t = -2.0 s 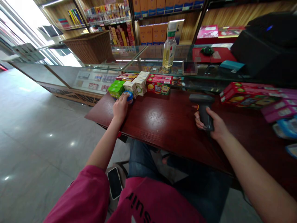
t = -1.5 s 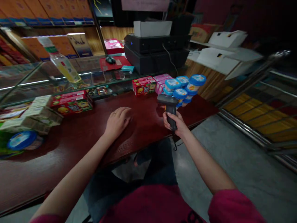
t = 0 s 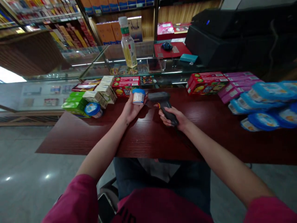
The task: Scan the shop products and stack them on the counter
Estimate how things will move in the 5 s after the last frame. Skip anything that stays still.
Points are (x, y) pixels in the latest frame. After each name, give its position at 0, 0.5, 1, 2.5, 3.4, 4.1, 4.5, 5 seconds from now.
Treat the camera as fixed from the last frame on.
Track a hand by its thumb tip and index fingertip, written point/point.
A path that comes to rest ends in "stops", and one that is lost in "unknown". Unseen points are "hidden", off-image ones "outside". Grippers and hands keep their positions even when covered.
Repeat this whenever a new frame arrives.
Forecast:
black barcode scanner: (164, 105) (163, 108) (165, 108) (167, 108) (278, 137) (285, 139) (178, 108) (172, 105)
round snack cup with blue lid: (138, 97) (141, 99) (142, 100) (87, 104) stops
round snack cup with blue lid: (259, 123) (259, 123) (259, 123) hidden hidden (220, 107) (147, 98) (144, 98)
left hand: (133, 90)/(141, 90) (136, 93)/(141, 93) (137, 95)/(141, 93) (91, 106)/(82, 100) (216, 123)/(232, 105) (218, 104)/(217, 98) (143, 89)/(151, 93) (139, 89)/(147, 93)
right hand: (164, 108)/(159, 108) (160, 113)/(157, 110) (161, 113)/(159, 111) (162, 112)/(159, 109) (267, 140)/(258, 132) (276, 140)/(263, 129) (177, 111)/(170, 109) (171, 107)/(164, 106)

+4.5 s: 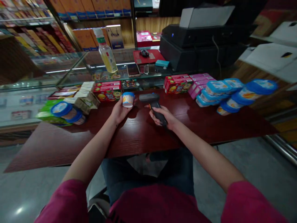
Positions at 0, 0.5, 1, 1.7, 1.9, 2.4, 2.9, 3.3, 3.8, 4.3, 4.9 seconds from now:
black barcode scanner: (154, 106) (148, 104) (149, 103) (148, 105) (147, 106) (145, 108) (146, 107) (146, 108) (146, 109) (152, 106) (249, 127)
round snack cup with blue lid: (128, 100) (124, 100) (125, 100) (124, 100) (125, 103) (126, 102) (125, 102) (91, 103) (46, 103) (48, 103) hidden
left hand: (123, 92)/(132, 96) (119, 92)/(128, 95) (121, 96)/(126, 97) (121, 95)/(126, 95) (124, 97)/(126, 98) (119, 94)/(126, 96) (125, 98)/(123, 96) (100, 105)/(87, 93) (54, 103)/(34, 92) (60, 101)/(26, 87) (220, 97)/(228, 81)
right hand: (152, 108)/(148, 107) (147, 106)/(143, 105) (148, 106)/(143, 105) (147, 108)/(142, 107) (145, 111)/(141, 108) (140, 114)/(141, 111) (142, 112)/(142, 110) (142, 112)/(142, 110) (142, 113)/(142, 110) (149, 110)/(148, 107) (241, 128)/(236, 124)

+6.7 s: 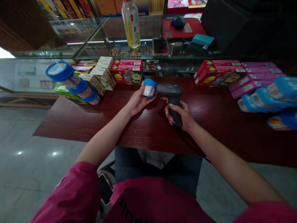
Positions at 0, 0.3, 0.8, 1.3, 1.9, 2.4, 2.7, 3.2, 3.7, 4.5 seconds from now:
black barcode scanner: (173, 100) (171, 101) (171, 101) (175, 100) (175, 100) (174, 101) (183, 100) outside outside (174, 104)
round snack cup with blue lid: (149, 89) (148, 88) (148, 88) (130, 94) (109, 100) (107, 91) (101, 90) (107, 92) stops
round snack cup with blue lid: (291, 119) (291, 119) (291, 119) (291, 119) (291, 119) (291, 119) (291, 119) (291, 119) outside (141, 89)
left hand: (146, 81)/(152, 84) (143, 80)/(149, 85) (145, 81)/(148, 86) (137, 98)/(126, 86) (110, 106)/(115, 98) (105, 96)/(109, 90) (117, 97)/(118, 86) (263, 124)/(291, 110) outside (137, 78)/(145, 81)
right hand: (169, 104)/(168, 104) (166, 106)/(164, 104) (166, 106)/(164, 105) (170, 103)/(166, 100) (170, 103)/(168, 102) (169, 104)/(165, 101) (178, 104)/(173, 99) outside outside (173, 106)/(166, 104)

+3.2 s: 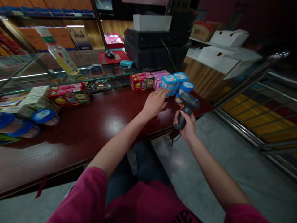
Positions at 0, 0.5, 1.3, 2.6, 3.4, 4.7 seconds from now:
black barcode scanner: (187, 107) (208, 115) (112, 107) (111, 109) (113, 106) (119, 104)
round snack cup with blue lid: (186, 89) (186, 87) (89, 105) (96, 103) (71, 103) (39, 110)
left hand: (165, 101)/(170, 90) (186, 90)/(191, 84) (78, 98)/(88, 98) (89, 100)/(96, 100) (73, 104)/(57, 95) (43, 111)/(35, 102)
right hand: (179, 111)/(180, 107) (201, 117)/(199, 115) (110, 108)/(108, 110) (106, 112)/(109, 111) (107, 110)/(110, 109) (114, 107)/(115, 106)

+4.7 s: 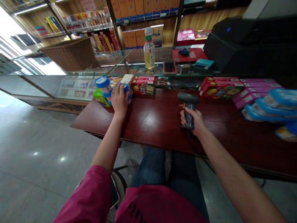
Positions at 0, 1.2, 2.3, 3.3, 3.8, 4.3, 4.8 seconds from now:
black barcode scanner: (188, 107) outside (177, 104) (181, 103) stops
round snack cup with blue lid: (287, 132) (269, 132) (156, 96) (156, 97) (120, 73) (119, 81) (119, 81)
left hand: (128, 92)/(126, 84) (261, 130)/(260, 122) (154, 90)/(157, 90) (158, 95)/(152, 92) (124, 78)/(114, 69) (122, 84)/(116, 77) (124, 85)/(118, 75)
right hand: (183, 108)/(180, 106) outside (175, 106)/(171, 105) (177, 105)/(173, 104) stops

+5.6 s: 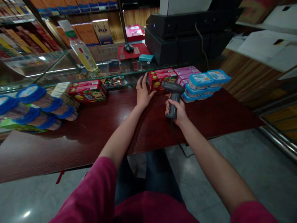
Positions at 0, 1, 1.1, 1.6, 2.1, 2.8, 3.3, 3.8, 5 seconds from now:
black barcode scanner: (174, 97) (145, 108) (145, 108) (147, 108) (149, 108) (138, 103) (134, 100) (148, 98) (177, 97)
red biscuit box: (163, 81) (118, 96) (119, 97) (118, 98) (116, 98) (102, 103) (83, 100) (85, 100) (85, 98)
red biscuit box: (161, 72) (161, 72) (161, 72) (161, 72) (161, 72) (161, 72) (161, 72) (161, 72) (162, 80)
left hand: (155, 91)/(149, 76) (111, 105)/(112, 95) (111, 105)/(114, 96) (111, 106)/(114, 96) (108, 103)/(108, 92) (108, 105)/(113, 94) (90, 105)/(92, 94) (93, 106)/(90, 91) (150, 86)/(153, 77)
right hand: (167, 99)/(169, 97) (140, 113)/(142, 108) (138, 114)/(141, 110) (139, 113)/(143, 110) (141, 113)/(145, 108) (131, 106)/(134, 105) (129, 104)/(131, 102) (143, 101)/(143, 99) (172, 98)/(171, 96)

